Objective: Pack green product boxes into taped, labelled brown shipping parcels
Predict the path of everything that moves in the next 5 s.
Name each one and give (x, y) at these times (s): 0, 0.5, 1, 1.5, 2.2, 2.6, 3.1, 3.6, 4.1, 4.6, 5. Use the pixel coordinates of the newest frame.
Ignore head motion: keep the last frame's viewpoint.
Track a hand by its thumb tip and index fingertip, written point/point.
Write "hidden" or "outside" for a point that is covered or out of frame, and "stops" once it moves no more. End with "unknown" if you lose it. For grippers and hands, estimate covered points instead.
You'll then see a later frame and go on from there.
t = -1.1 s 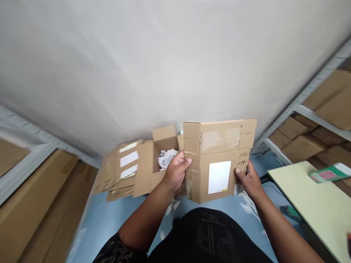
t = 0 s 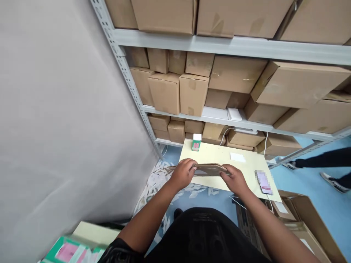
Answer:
small brown shipping box: (204, 169) (211, 161) (212, 161) (212, 163) (211, 167) (212, 168) (212, 164) (213, 162) (213, 163) (212, 165) (212, 166)
orange and blue tape dispenser: hidden (239, 168) (239, 168) (239, 168) (239, 168) (239, 168) (239, 168) (235, 170) (238, 163) (212, 154) (211, 155)
left hand: (194, 167)/(197, 163) (189, 153)/(191, 152) (202, 163)/(195, 156) (201, 171)/(198, 159) (200, 173)/(198, 159) (197, 168)/(198, 161) (199, 157)/(198, 154) (201, 161)/(202, 159) (204, 161)/(206, 160) (201, 149)/(203, 154) (202, 152)/(201, 155)
right hand: (222, 172)/(219, 169) (229, 170)/(228, 165) (229, 165)/(227, 159) (229, 164)/(226, 161) (225, 169)/(221, 164) (229, 181)/(225, 166) (224, 168)/(226, 165) (232, 177)/(232, 174) (243, 168)/(242, 173) (215, 153)/(221, 160) (213, 152)/(219, 160)

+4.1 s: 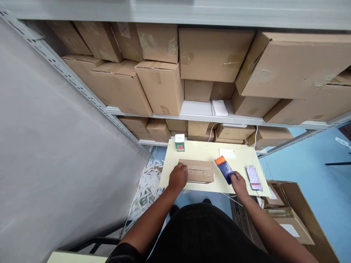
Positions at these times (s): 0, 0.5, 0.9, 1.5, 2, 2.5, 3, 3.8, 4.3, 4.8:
small brown shipping box: (197, 172) (194, 178) (193, 179) (193, 178) (195, 177) (197, 176) (211, 172) stops
orange and blue tape dispenser: (225, 169) (193, 167) (192, 167) (192, 168) (193, 167) (194, 166) (237, 170) (235, 169) (235, 172) (237, 171)
left hand: (186, 171)/(189, 169) (180, 159)/(184, 164) (181, 164)/(182, 165) (171, 165)/(172, 166) (178, 168)/(177, 162) (190, 180)/(186, 159) (184, 181)/(182, 164) (197, 179)/(201, 161) stops
right hand: (230, 173)/(230, 178) (196, 163)/(204, 170) (194, 162)/(203, 170) (193, 163)/(202, 170) (194, 162)/(203, 169) (194, 161)/(202, 167) (237, 163)/(247, 171) (236, 163)/(244, 172) (236, 167)/(245, 175) (238, 167)/(246, 172)

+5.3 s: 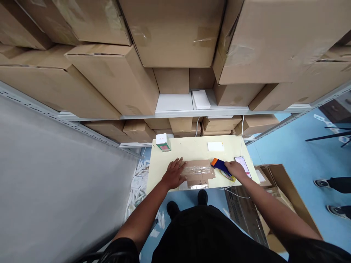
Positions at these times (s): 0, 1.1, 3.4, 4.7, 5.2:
small brown shipping box: (197, 174) (191, 177) (173, 189) outside outside
left hand: (186, 179)/(186, 163) (181, 179)/(175, 166) unknown
right hand: (224, 162)/(227, 170) (206, 170)/(207, 174) (192, 186)/(194, 184) outside outside

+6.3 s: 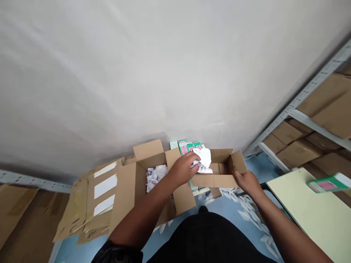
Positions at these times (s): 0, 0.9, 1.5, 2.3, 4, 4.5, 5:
small brown shipping box: (218, 168) (326, 206) (329, 207) outside (324, 205) (336, 207) (329, 199)
green product box: (329, 183) (329, 183) (329, 183) (339, 168) (324, 201) (337, 205) (317, 192)
crumpled white paper wad: (202, 159) (318, 204) (324, 203) (349, 200) hidden hidden hidden
left hand: (198, 165)/(200, 162) (306, 193)/(307, 193) outside (350, 161)/(341, 155) (308, 188)/(297, 181) (317, 193)/(310, 197) (305, 200)/(294, 190)
right hand: (235, 171)/(236, 179) outside outside outside outside/(337, 232) outside outside/(340, 204)

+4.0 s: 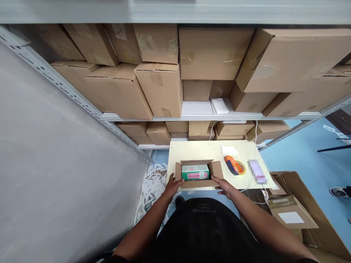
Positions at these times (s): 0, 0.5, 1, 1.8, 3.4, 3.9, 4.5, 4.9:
small brown shipping box: (197, 175) (199, 178) (188, 218) outside outside (185, 253) (205, 177) (201, 166)
green product box: (195, 172) (198, 176) (178, 221) outside outside (187, 241) (202, 178) (201, 165)
crumpled white paper wad: hidden hidden hidden outside outside outside (204, 178) (203, 168)
left hand: (183, 179)/(178, 175) (186, 189)/(188, 191) outside outside outside outside (193, 188)/(189, 178) (193, 186)/(191, 171)
right hand: (212, 176)/(213, 181) (215, 174)/(214, 171) (200, 200)/(196, 188) outside outside (199, 232)/(197, 222) (217, 179)/(216, 179) (220, 177)/(216, 166)

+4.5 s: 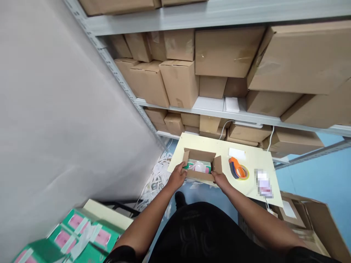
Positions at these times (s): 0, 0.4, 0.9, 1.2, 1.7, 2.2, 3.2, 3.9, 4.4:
small brown shipping box: (200, 166) (199, 156) (199, 155) (200, 155) (201, 156) (198, 158) (197, 158) (198, 156) (200, 157)
orange and blue tape dispenser: (238, 169) (238, 169) (238, 169) (238, 169) (234, 165) (203, 154) (207, 157) stops
green product box: (198, 167) (201, 156) (201, 156) hidden hidden hidden hidden hidden hidden
crumpled white paper wad: (199, 167) (201, 158) hidden hidden hidden hidden hidden hidden hidden
left hand: (186, 170)/(185, 162) (187, 170)/(190, 158) (189, 150)/(190, 140) (191, 155)/(193, 153) (190, 156)/(192, 154) (189, 144)/(192, 153) (179, 152)/(182, 154) (189, 156)/(190, 147) (196, 164)/(192, 150)
right hand: (211, 171)/(211, 172) (214, 171)/(215, 161) (211, 161)/(214, 161) (212, 163)/(215, 160) (236, 168)/(237, 170) (204, 146)/(210, 154) (205, 149)/(211, 156) (205, 149)/(210, 157) (207, 148)/(215, 156)

